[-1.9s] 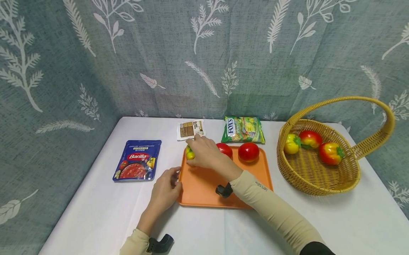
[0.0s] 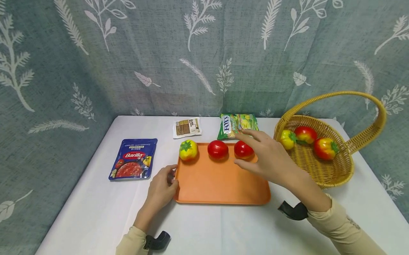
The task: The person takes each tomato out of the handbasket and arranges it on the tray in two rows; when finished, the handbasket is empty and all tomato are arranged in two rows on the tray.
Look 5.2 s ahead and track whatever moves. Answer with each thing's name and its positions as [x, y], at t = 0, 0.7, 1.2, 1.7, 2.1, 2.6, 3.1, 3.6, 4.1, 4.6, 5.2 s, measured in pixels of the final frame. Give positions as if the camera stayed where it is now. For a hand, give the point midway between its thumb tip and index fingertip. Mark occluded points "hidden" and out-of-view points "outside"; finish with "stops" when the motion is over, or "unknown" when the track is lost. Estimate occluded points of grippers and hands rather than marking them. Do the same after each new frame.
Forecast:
yellow-orange tomato with green stem: [287, 140] [287, 140] [287, 140] [287, 140] [287, 140] [287, 140] [288, 139] [288, 140] [290, 142] [294, 144] [289, 149]
right hand: [229, 149] [263, 150] [284, 147] [293, 147] [294, 145] [287, 144] [282, 143] [280, 140] [283, 140] [289, 144] [284, 150]

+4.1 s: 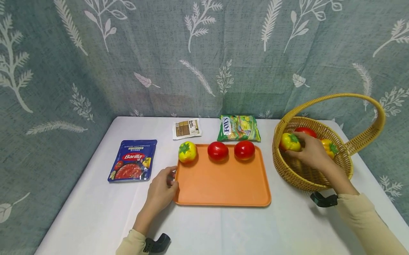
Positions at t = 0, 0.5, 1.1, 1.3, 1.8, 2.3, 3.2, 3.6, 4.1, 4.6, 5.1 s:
yellow-orange tomato with green stem: [290, 143] [295, 146] [290, 151] [288, 153] [281, 157] [269, 164] [252, 178] [249, 180] stops
right hand: [283, 142] [289, 145] [284, 151] [281, 153] [274, 158] [262, 165] [245, 178] [243, 180] [244, 181] [251, 184] [268, 175]

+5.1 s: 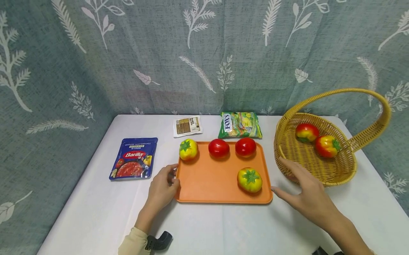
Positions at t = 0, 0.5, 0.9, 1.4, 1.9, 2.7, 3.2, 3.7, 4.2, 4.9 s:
red-yellow tomato with green stem: [327, 147] [327, 147] [327, 147] [327, 147] [327, 146] [323, 140] [314, 141] [312, 143] [314, 145] [308, 149]
right hand: [270, 173] [296, 163] [310, 159] [319, 157] [321, 152] [319, 141] [309, 141] [304, 142] [307, 144] [303, 150]

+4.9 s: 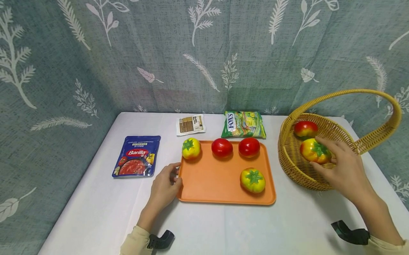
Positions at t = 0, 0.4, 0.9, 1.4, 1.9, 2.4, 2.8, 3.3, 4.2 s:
red-yellow tomato with green stem: [315, 151] [305, 154] [286, 157] [277, 159] [258, 162] [238, 167] [228, 169] [221, 173] [222, 177]
right hand: [308, 152] [297, 156] [278, 159] [269, 161] [251, 165] [231, 170] [221, 172] [214, 175] [213, 177]

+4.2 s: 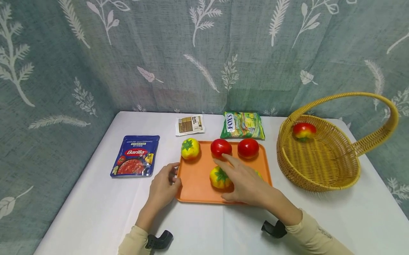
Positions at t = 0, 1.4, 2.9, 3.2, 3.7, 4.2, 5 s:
right hand: [212, 178] [269, 163] [292, 144] [292, 139] [294, 133] [295, 131] [301, 123]

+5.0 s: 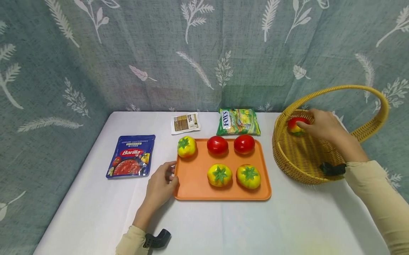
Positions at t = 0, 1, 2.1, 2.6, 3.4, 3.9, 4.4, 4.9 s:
red tomato with yellow patch: [298, 126] [298, 127] [304, 125] [306, 130] [301, 143] [279, 147] [255, 152] [235, 158]
right hand: [295, 118] [292, 123] [295, 124] [297, 130] [292, 144] [272, 149] [248, 154] [227, 160]

